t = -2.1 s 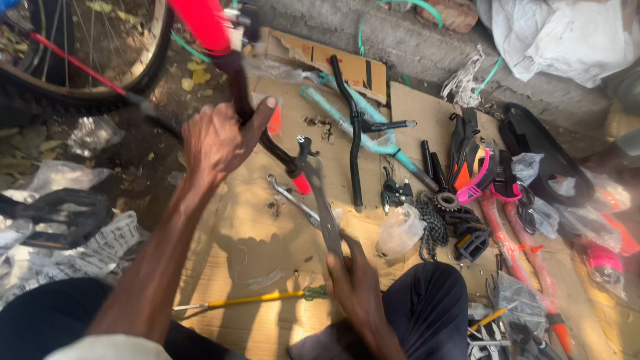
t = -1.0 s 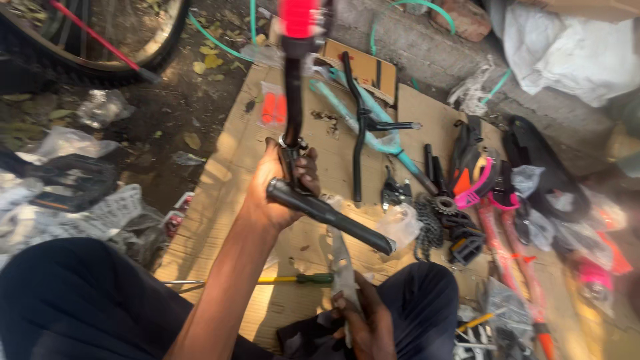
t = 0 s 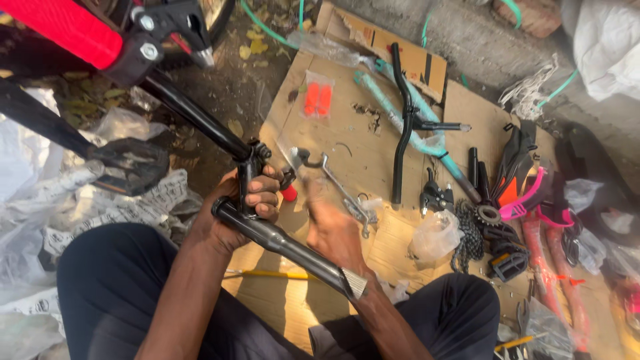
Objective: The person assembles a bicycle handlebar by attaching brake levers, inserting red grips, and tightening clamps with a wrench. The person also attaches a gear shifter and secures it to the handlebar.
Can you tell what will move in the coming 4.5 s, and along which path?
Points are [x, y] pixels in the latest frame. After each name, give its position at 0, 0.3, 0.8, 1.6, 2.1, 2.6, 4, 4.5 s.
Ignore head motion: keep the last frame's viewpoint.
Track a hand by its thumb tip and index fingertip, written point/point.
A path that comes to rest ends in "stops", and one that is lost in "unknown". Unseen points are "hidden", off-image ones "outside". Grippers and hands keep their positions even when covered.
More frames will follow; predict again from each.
black handlebar with red grips and brake levers: [253, 157] [259, 156] [298, 144] [349, 168] [332, 157] [334, 164] [335, 157] [335, 157]
large flat steel spanner: [308, 190] [299, 165] [345, 251] [358, 257] stops
left hand: [248, 168]/[266, 172] [253, 166]/[268, 172] [291, 143]/[314, 157] [338, 145]/[332, 181] [296, 153]/[261, 159] [285, 147]/[267, 122] [254, 142]/[242, 99] [246, 143]/[237, 96]
right hand: [317, 207]/[319, 168] [320, 216]/[323, 180] [351, 271]/[354, 254] [428, 221]/[459, 195] [423, 191]/[433, 174] [432, 189]/[451, 139] [432, 176]/[445, 137] [427, 171]/[448, 135]

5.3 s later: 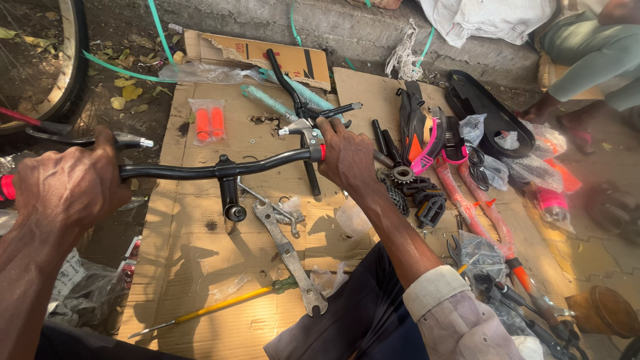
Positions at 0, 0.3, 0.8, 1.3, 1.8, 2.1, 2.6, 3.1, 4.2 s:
black handlebar with red grips and brake levers: [226, 169] [222, 170] [222, 167] [209, 172] [209, 162] stops
long silver socket wrench: [266, 202] [266, 202] [266, 202] [266, 202] [268, 203] [277, 210] [323, 180] [331, 104] hidden
left hand: [126, 189]/[91, 138] [118, 183]/[89, 142] [128, 186]/[95, 150] [244, 179]/[221, 155] [227, 169]/[224, 163] [224, 167]/[221, 165] [226, 168]/[222, 165] [225, 170]/[224, 167] [222, 170]/[217, 166]
right hand: [324, 157]/[324, 120] [321, 155]/[318, 117] [321, 150]/[315, 114] [320, 147]/[308, 110] [288, 221]/[288, 200] [299, 225]/[302, 215] [373, 202]/[370, 200] [356, 145]/[357, 136] [188, 216]/[186, 238]

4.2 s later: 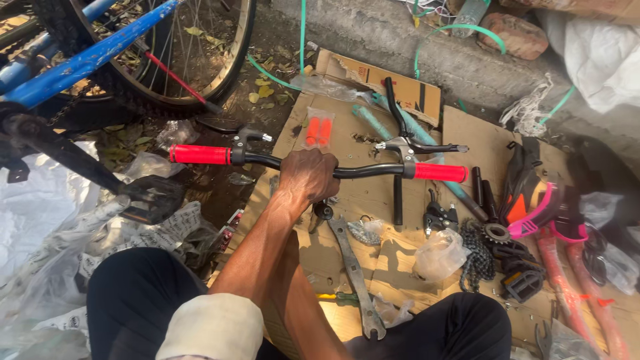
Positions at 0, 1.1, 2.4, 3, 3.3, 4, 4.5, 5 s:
black handlebar with red grips and brake levers: [316, 170] [316, 170] [316, 170] [317, 165] [346, 145] [283, 165] [286, 171] [284, 179]
long silver socket wrench: hidden [285, 290] [294, 299] [292, 291] [296, 271] [331, 208] [326, 216] [371, 233]
left hand: [326, 176]/[323, 172] [333, 175]/[330, 171] [331, 177]/[328, 174] [335, 171]/[331, 167] [369, 140]/[361, 146] [306, 142]/[302, 160] [312, 156]/[304, 172] [312, 170]/[318, 180]
right hand: [288, 208]/[282, 226] [300, 299]/[293, 304] [301, 316]/[299, 312] [307, 306]/[302, 301] [313, 298]/[309, 300] [344, 237]/[336, 237] [325, 226]/[320, 225] [377, 259]/[366, 264]

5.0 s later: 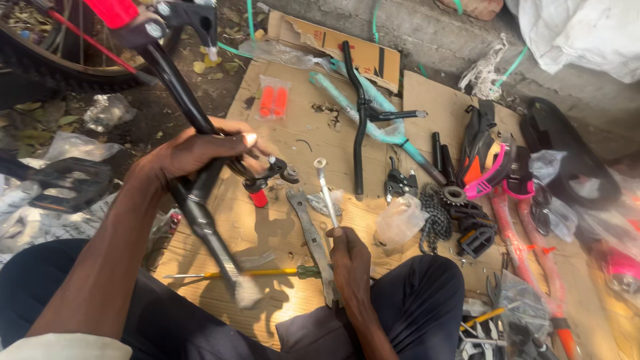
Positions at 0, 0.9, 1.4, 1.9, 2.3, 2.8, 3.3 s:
black handlebar with red grips and brake levers: [222, 150] [262, 139] [244, 141] [251, 141] [254, 140] [262, 139] [268, 139]
long silver socket wrench: [329, 203] [315, 219] stops
small T-handle socket wrench: hidden hidden hidden hidden [515, 277] [413, 211] [387, 232]
left hand: [253, 139]/[263, 149] [274, 144]/[266, 145] [255, 139]/[250, 137] [258, 139]/[255, 140] [276, 139]/[260, 140] [279, 145]/[270, 143] [284, 145]/[276, 142]
right hand: [336, 229]/[326, 234] [509, 311]/[515, 304] [492, 329]/[494, 322] [470, 345]/[476, 341] [536, 298]/[529, 292] [473, 216]/[462, 206] [384, 238]/[385, 215]

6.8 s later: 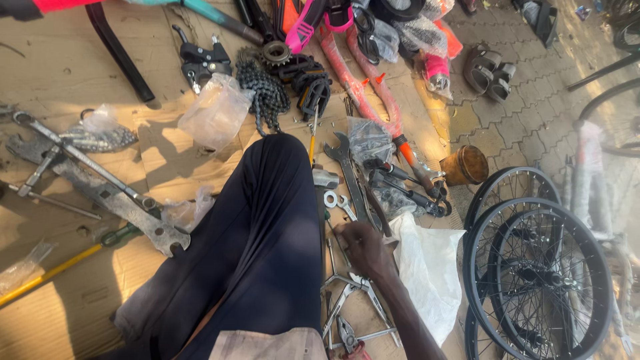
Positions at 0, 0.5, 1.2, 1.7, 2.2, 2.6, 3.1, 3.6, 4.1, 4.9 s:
dark open-ended spanner: [350, 178] [364, 172] [343, 178] [330, 181] [310, 187] [310, 187] hidden hidden hidden hidden
right hand: [338, 227]/[341, 231] [398, 189]/[402, 192] [356, 185]/[358, 173] outside outside outside outside outside outside outside

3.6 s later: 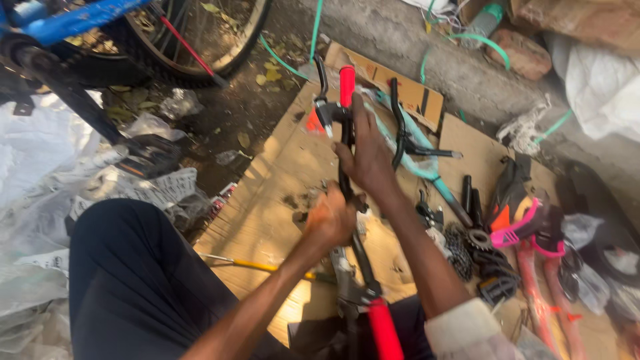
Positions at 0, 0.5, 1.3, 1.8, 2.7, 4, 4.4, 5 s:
black handlebar with red grips and brake levers: [348, 205] [345, 185] [350, 192] [352, 210] [352, 210] [353, 208] [348, 217] [348, 215]
small T-handle socket wrench: [317, 227] [317, 227] [317, 227] [317, 227] [336, 228] [385, 169] [416, 134] [373, 138]
left hand: [361, 201]/[343, 203] [305, 89]/[319, 100] [307, 103]/[321, 107] [342, 138]/[311, 122] [335, 144]/[331, 117] [349, 164]/[352, 155] [346, 166]/[347, 154] [353, 168]/[349, 153]
right hand: [338, 143]/[360, 88] [341, 172]/[352, 116] [310, 161]/[354, 109] [365, 177]/[346, 120] [306, 243]/[313, 239] [388, 164]/[380, 163] [424, 139]/[420, 132] [386, 142]/[372, 129]

